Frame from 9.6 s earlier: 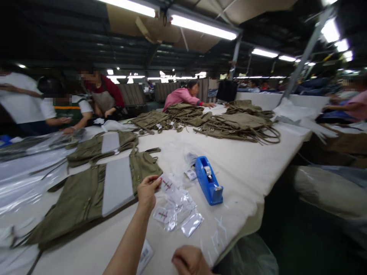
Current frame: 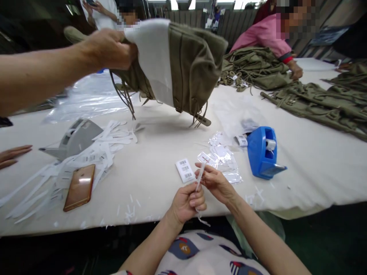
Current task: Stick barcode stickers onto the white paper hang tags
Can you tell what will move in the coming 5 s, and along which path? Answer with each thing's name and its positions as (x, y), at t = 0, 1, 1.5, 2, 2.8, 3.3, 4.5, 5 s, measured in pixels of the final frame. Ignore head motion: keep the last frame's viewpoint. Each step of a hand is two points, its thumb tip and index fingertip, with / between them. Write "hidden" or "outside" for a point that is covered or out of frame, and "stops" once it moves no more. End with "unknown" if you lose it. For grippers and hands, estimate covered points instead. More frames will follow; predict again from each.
white hang tag with clear plastic sleeve: (200, 176) (191, 178) (182, 187) (165, 184) stops
stack of barcode sticker sheets: (185, 170) (185, 170) (185, 170) (185, 170) (185, 170) (186, 171) (196, 169) (199, 171)
left hand: (199, 185)/(197, 191) (191, 184)/(191, 183) (183, 186)/(183, 189) (157, 186)/(152, 193) (153, 191)/(162, 188) (162, 178)/(165, 174) (198, 167)/(195, 166) (204, 171)/(199, 166)
right hand: (205, 174)/(199, 166) (190, 181)/(190, 182) (189, 177)/(190, 183) (172, 180)/(175, 185) (182, 174)/(187, 169) (188, 172)/(193, 169) (213, 180)/(208, 173) (219, 169)/(222, 179)

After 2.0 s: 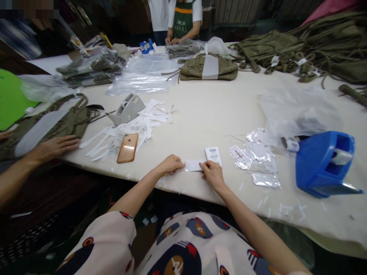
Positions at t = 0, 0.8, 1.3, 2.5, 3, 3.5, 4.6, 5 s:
stack of barcode sticker sheets: (213, 157) (213, 157) (214, 159) (230, 159) (231, 162) (232, 166) (234, 165) (234, 164)
single barcode sticker sheet: hidden hidden hidden hidden hidden hidden outside (246, 169)
left hand: (186, 164)/(181, 168) (181, 167)/(189, 167) (193, 158)/(197, 156) (231, 158)/(228, 156) (239, 163)/(232, 157) (235, 164)/(229, 161) (239, 165)/(237, 159) (245, 160)/(242, 166)
right hand: (201, 163)/(202, 169) (212, 161)/(217, 157) (218, 161)/(223, 159) (256, 172)/(250, 165) (263, 165)/(262, 177) (240, 161)/(242, 166) outside (256, 167)/(255, 161)

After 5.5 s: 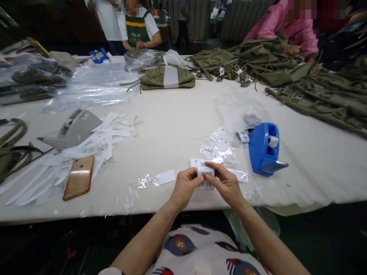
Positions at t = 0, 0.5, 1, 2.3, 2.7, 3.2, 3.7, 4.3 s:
single barcode sticker sheet: (206, 174) (207, 182) (208, 183) hidden hidden hidden hidden (195, 174)
small barcode sticker: hidden hidden hidden (219, 195) (203, 186) (191, 172) (172, 175) (162, 179)
left hand: (208, 178)/(207, 175) (206, 178)/(208, 181) (206, 181)/(208, 185) (213, 176)/(214, 180) (201, 176)/(198, 179) (185, 173)/(186, 170) (163, 184)/(169, 181) (154, 188)/(160, 186)
right hand: (208, 175)/(206, 165) (209, 177)/(207, 174) (210, 175)/(208, 176) (228, 207)/(217, 164) (218, 182)/(208, 163) (197, 176)/(198, 175) (176, 173)/(181, 175) (165, 176)/(169, 178)

